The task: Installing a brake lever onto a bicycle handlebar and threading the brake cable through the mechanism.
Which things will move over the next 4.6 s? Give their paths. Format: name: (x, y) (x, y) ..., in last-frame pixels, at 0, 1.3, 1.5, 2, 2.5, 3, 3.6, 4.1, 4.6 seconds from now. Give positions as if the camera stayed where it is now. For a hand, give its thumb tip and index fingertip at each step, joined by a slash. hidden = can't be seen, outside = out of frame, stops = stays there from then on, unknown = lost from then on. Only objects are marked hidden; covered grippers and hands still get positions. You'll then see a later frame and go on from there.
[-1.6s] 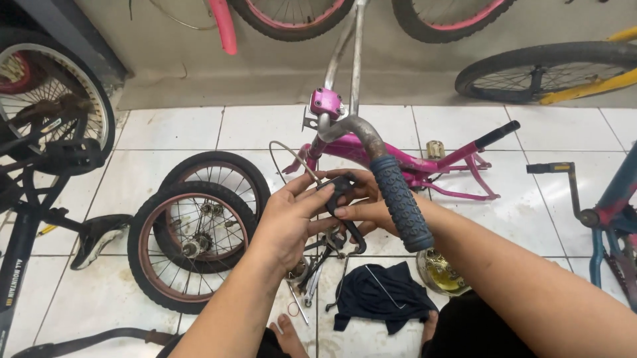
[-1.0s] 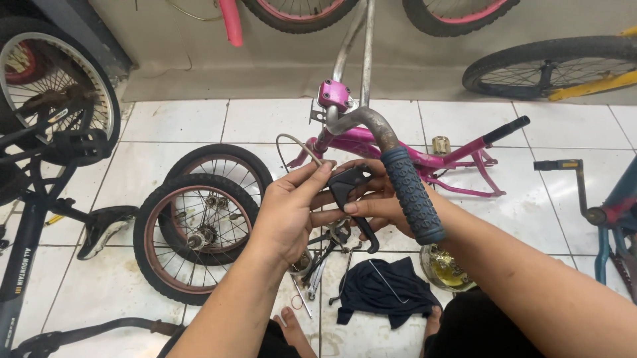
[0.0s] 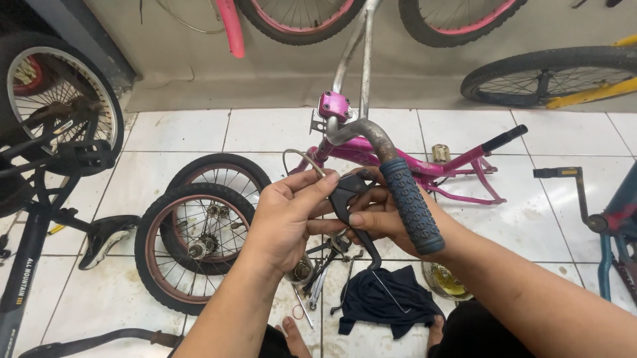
black brake lever: (349, 207) (346, 178) (347, 175) (349, 175) (353, 172) (351, 172) (356, 171) (356, 181) (358, 177)
thin brake cable: (286, 152) (326, 123) (324, 123) (323, 124) stops
left hand: (334, 178)/(333, 176) (341, 135)/(341, 144) (341, 135)/(343, 143) (325, 137)/(337, 154) (376, 192)/(388, 235) (377, 190)/(389, 227) (366, 187)/(361, 147) (352, 212)/(347, 165) (364, 249)/(352, 140)
right hand: (350, 215)/(350, 170) (379, 134)/(360, 151) (378, 133)/(366, 150) (381, 135)/(372, 154) (386, 144)/(368, 156) (385, 143)/(372, 160) (391, 141)/(377, 165) (387, 140)/(373, 171) (392, 134)/(377, 165)

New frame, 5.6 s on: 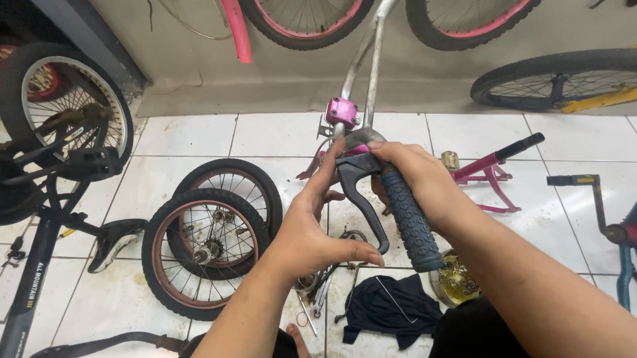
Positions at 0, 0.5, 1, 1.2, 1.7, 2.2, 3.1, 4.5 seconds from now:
black brake lever: (355, 191) (350, 191) (350, 182) (348, 177) (354, 184) (353, 183) (328, 189) (298, 197)
metal handlebar with blue grip: (366, 136) (366, 138) (368, 132) (366, 131) (370, 127) (374, 127) (363, 136) (341, 142)
left hand: (377, 264)/(348, 141) (356, 267)/(350, 143) (340, 183)/(323, 141) (345, 180)/(362, 167) (342, 138)/(383, 148) (363, 136)/(380, 143) (350, 136)/(367, 136) (324, 141)/(351, 135)
right hand: (386, 144)/(369, 167) (383, 148)/(369, 178) (386, 146)/(369, 159) (383, 143)/(367, 162) (383, 137)/(356, 162) (399, 130)/(370, 172) (404, 254)/(405, 249) (387, 301)/(384, 296)

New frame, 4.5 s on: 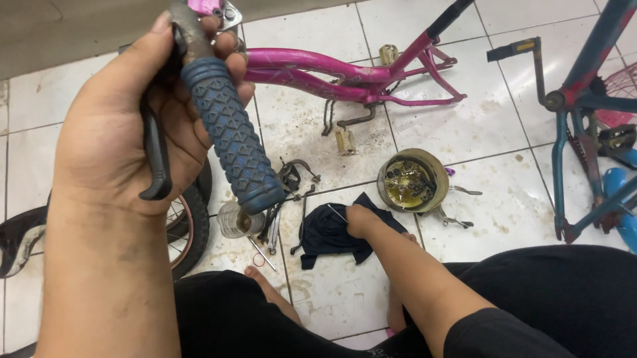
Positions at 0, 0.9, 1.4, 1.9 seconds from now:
black brake lever: (151, 124) (122, 165) (110, 171) hidden
metal handlebar with blue grip: (189, 30) (155, 32) (139, 36) (148, 68)
left hand: (152, 27)/(206, 18) (125, 67)/(170, 30) (105, 59)/(163, 34) (125, 104)/(151, 38)
right hand: (354, 225)/(350, 221) (368, 222)/(366, 214) (365, 226)/(363, 220) (424, 176)/(428, 174)

